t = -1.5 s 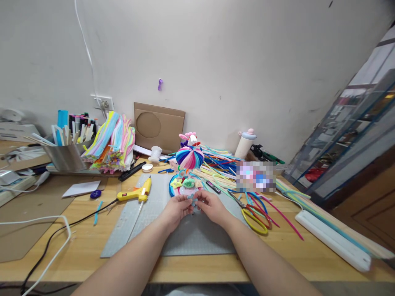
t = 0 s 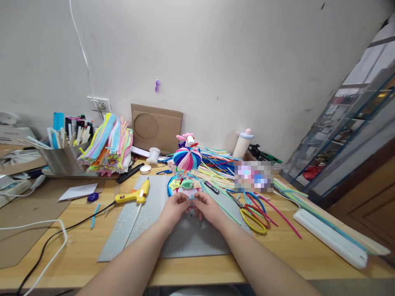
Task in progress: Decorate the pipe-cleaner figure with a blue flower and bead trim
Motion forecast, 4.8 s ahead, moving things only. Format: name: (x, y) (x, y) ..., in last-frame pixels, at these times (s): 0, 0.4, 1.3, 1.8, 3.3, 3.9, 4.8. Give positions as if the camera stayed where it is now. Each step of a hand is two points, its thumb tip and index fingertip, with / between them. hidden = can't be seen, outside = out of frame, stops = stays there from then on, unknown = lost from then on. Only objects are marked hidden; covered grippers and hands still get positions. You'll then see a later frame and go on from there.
left hand: (195, 201)/(189, 202) (194, 200)/(190, 202) (192, 204)/(189, 206) (193, 197)/(189, 201) (193, 201)/(190, 203) (189, 207)/(188, 208) (194, 203)/(189, 205)

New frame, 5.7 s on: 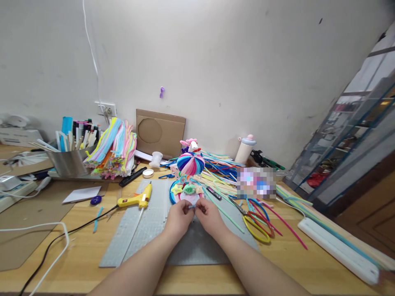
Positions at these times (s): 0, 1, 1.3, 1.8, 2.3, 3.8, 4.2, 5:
left hand: (193, 210)/(193, 210) (195, 205)/(191, 206) (196, 205)/(189, 209) (195, 204)/(191, 206) (195, 202)/(192, 207) (192, 208)/(192, 210) (193, 212)/(193, 213) (195, 206)/(192, 207)
right hand: (197, 210)/(198, 212) (196, 204)/(197, 208) (198, 200)/(197, 206) (199, 200)/(198, 208) (196, 204)/(197, 208) (195, 209)/(195, 212) (198, 212)/(197, 215) (197, 206)/(197, 208)

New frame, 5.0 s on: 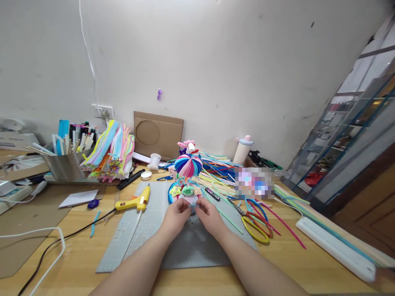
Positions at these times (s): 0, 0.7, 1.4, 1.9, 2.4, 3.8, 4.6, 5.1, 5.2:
right hand: (195, 208)/(196, 210) (197, 214)/(197, 218) (198, 200)/(197, 209) (194, 209)/(195, 213) (195, 206)/(197, 211) (194, 204)/(195, 208) (194, 210)/(195, 211) stops

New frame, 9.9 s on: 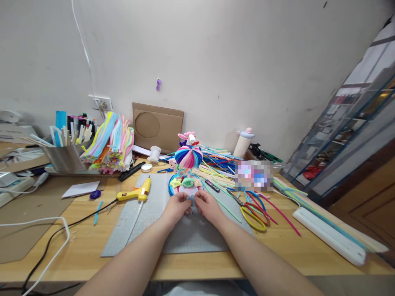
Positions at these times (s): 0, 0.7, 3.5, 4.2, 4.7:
small blue pipe-cleaner flower: (193, 201) (192, 200) (187, 214) stops
left hand: (196, 200)/(191, 200) (193, 202)/(190, 200) (153, 227)/(154, 219) (183, 224)/(189, 224) (183, 223)/(188, 225)
right hand: (194, 198)/(196, 202) (193, 201)/(194, 203) (190, 214)/(189, 208) (197, 193)/(201, 201) (195, 193)/(206, 205)

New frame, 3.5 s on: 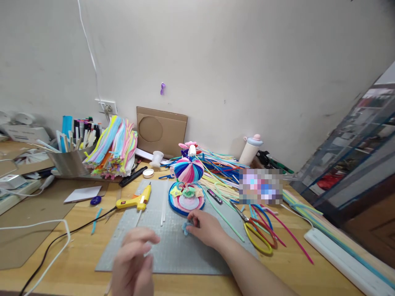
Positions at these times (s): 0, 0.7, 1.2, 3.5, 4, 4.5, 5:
white pipe cleaner: hidden hidden hidden hidden hidden (227, 152) (204, 242)
left hand: (145, 254)/(147, 244) (181, 242)/(187, 242) (180, 242)/(185, 244) unknown
right hand: (189, 229)/(189, 222) (197, 207)/(201, 216) (195, 208)/(206, 221) (218, 161)/(216, 159) (218, 154)/(217, 155) (243, 158)/(242, 159) (224, 246)/(221, 250)

